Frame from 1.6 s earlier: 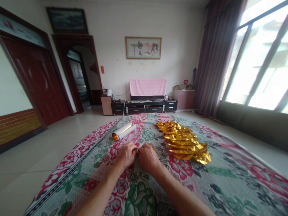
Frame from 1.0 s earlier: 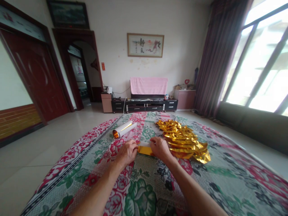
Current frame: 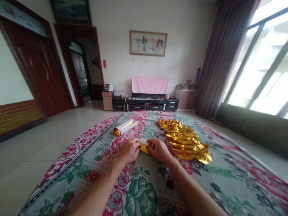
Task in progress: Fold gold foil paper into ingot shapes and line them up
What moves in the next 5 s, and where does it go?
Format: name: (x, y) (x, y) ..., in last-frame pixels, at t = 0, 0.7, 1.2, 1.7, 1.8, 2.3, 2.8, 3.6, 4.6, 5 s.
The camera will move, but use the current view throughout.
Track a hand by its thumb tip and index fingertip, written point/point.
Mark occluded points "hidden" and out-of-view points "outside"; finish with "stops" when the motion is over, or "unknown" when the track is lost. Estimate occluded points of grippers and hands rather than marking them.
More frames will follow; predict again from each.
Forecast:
left hand: (139, 147)/(141, 150) (149, 152)/(149, 154) (144, 152)/(146, 152) (146, 148)/(147, 151) (146, 148)/(147, 150) (143, 150)/(145, 153) (145, 152)/(146, 153) (143, 148)/(143, 150) stops
right hand: (150, 148)/(147, 144) (151, 147)/(146, 145) (151, 149)/(146, 151) (151, 154)/(147, 148) (151, 152)/(147, 149) (156, 147)/(149, 147) (151, 149)/(148, 151) stops

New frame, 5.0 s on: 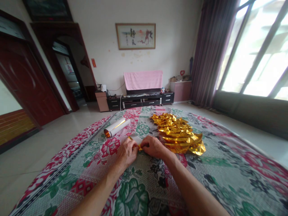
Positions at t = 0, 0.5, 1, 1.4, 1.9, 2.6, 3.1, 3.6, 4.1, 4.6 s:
left hand: (136, 147)/(136, 148) (136, 147)/(136, 148) (136, 146)/(136, 148) (135, 146)/(136, 148) (130, 146)/(136, 143) (132, 148)/(136, 144) (122, 141)/(127, 139) (127, 144)/(133, 145) (127, 145)/(133, 145) (130, 144)/(133, 146)

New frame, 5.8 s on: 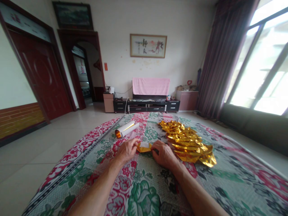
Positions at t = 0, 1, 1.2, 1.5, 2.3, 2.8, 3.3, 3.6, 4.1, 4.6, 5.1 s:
left hand: (135, 147)/(140, 143) (137, 145)/(139, 149) (138, 144)/(139, 146) (137, 144)/(140, 142) (138, 143)/(139, 143) (137, 144)/(140, 144) (139, 146)/(140, 147) (140, 144)/(138, 149) (139, 140)/(139, 143) (138, 141)/(140, 144) (140, 140)/(142, 142)
right hand: (155, 151)/(152, 152) (155, 146)/(153, 152) (154, 145)/(154, 151) (155, 145)/(154, 151) (154, 145)/(152, 146) (153, 145)/(150, 147) (152, 147)/(151, 148) (151, 146)/(151, 149) (152, 142)/(151, 145) (153, 141)/(150, 141) (154, 141)/(151, 141)

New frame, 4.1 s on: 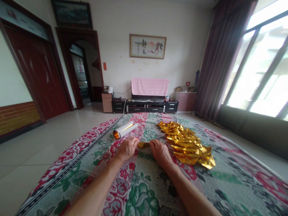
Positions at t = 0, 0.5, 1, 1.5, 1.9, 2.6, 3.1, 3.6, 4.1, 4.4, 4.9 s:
left hand: (137, 141)/(138, 144) (137, 142)/(138, 146) (138, 141)/(140, 143) (140, 142)/(143, 143) (141, 143)/(144, 142) (142, 143)/(145, 143) (140, 143)/(142, 144) (139, 143)/(142, 141) (138, 144)/(141, 143) (138, 144)/(140, 142) (137, 141)/(139, 139)

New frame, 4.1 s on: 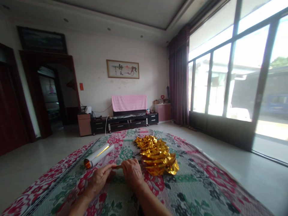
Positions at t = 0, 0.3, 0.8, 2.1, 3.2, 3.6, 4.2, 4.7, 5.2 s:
small gold foil sheet: (117, 167) (116, 168) (119, 164) (120, 166) (118, 154) (123, 155) (124, 155) (120, 157) (122, 157)
left hand: (111, 168)/(115, 165) (111, 168)/(115, 164) (110, 165)/(113, 162) (116, 166)/(120, 163) (112, 161)/(115, 155) (113, 165)/(119, 155) (118, 167)/(123, 159) (121, 166)/(119, 159) (119, 166)/(119, 159)
right hand: (123, 165)/(123, 169) (123, 165)/(123, 170) (126, 162)/(124, 162) (125, 161)/(122, 162) (128, 157)/(129, 154) (124, 158)/(127, 158) (124, 158)/(124, 159) (121, 161)/(121, 163) (122, 161)/(122, 159)

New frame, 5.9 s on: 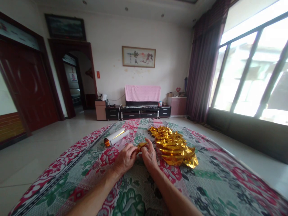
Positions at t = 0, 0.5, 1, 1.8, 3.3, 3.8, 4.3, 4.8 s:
small gold foil sheet: (141, 146) (137, 148) (136, 148) (135, 149) (135, 150) stops
left hand: (135, 151)/(139, 149) (131, 149)/(135, 145) stops
right hand: (143, 148)/(145, 139) (141, 148)/(140, 145) (140, 150)/(139, 147) (138, 148)/(135, 146) stops

